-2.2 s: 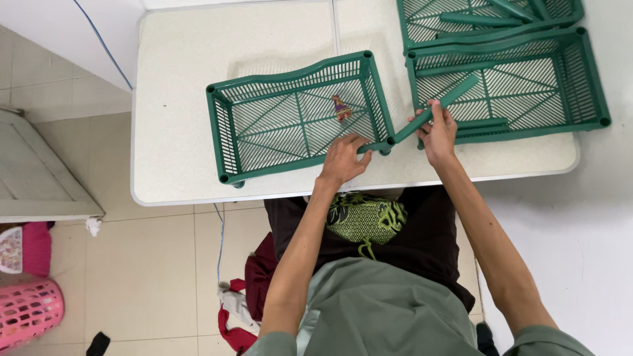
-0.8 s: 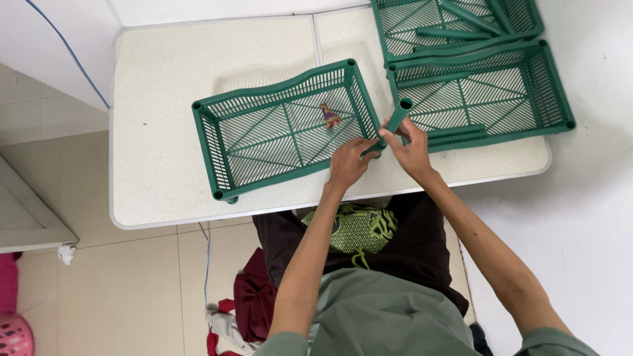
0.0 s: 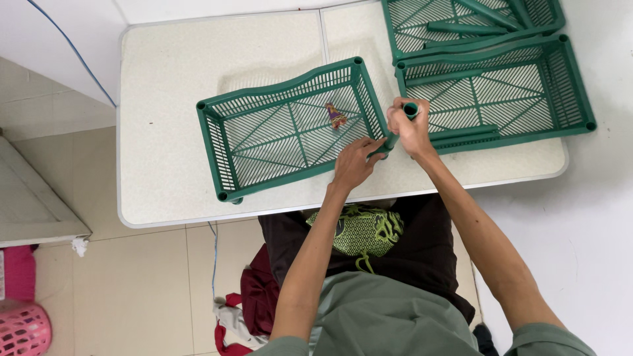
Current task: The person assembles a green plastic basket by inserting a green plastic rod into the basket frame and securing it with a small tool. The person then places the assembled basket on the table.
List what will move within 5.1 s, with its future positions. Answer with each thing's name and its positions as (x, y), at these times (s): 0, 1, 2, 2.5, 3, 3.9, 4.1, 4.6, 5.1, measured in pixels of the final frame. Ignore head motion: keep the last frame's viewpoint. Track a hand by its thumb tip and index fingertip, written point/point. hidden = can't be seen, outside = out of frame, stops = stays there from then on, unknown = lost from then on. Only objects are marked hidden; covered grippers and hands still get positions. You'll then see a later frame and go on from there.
right hand: (391, 109)/(406, 125) (383, 113)/(395, 128) (392, 95)/(397, 122) (384, 108)/(399, 124) (383, 107)/(395, 125) (379, 112)/(401, 125) (381, 105)/(395, 122) (382, 107)/(396, 123) (394, 93)/(392, 115)

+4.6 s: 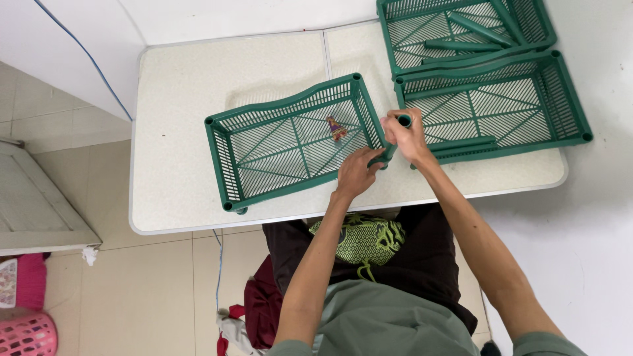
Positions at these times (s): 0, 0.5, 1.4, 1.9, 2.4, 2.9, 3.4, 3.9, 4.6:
right hand: (384, 120)/(397, 135) (395, 107)/(393, 127) (397, 106)/(392, 127) (391, 109)/(402, 134) (385, 116)/(404, 135) (392, 106)/(394, 134) (384, 118)/(402, 135) (393, 110)/(392, 133) (392, 115)/(402, 137)

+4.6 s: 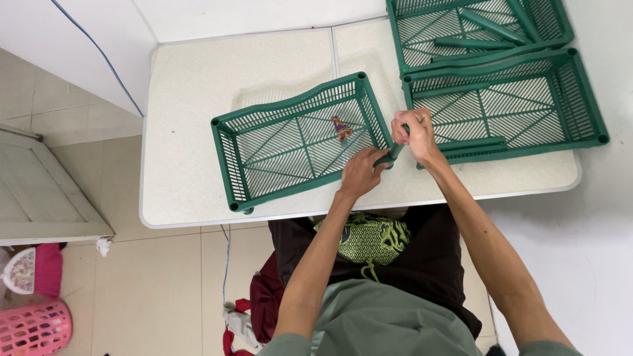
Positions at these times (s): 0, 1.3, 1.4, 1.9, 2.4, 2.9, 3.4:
green plastic basket with a sticker: (303, 143) (303, 146) (299, 146) (311, 113) (315, 100) (308, 100) (337, 107)
green plastic rod: (403, 138) (402, 139) (398, 140) (377, 148) (362, 141) (316, 152) (280, 158)
left hand: (386, 166)/(389, 151) (384, 168)/(387, 148) (380, 168)/(386, 149) (356, 172)/(368, 153) (366, 164)/(356, 156) (326, 171)/(321, 158) (300, 178)/(280, 167)
right hand: (400, 114)/(410, 137) (401, 116)/(405, 136) (397, 118)/(402, 138) (379, 129)/(371, 137) (383, 118)/(370, 116) (367, 150)/(361, 137) (362, 160)/(360, 156)

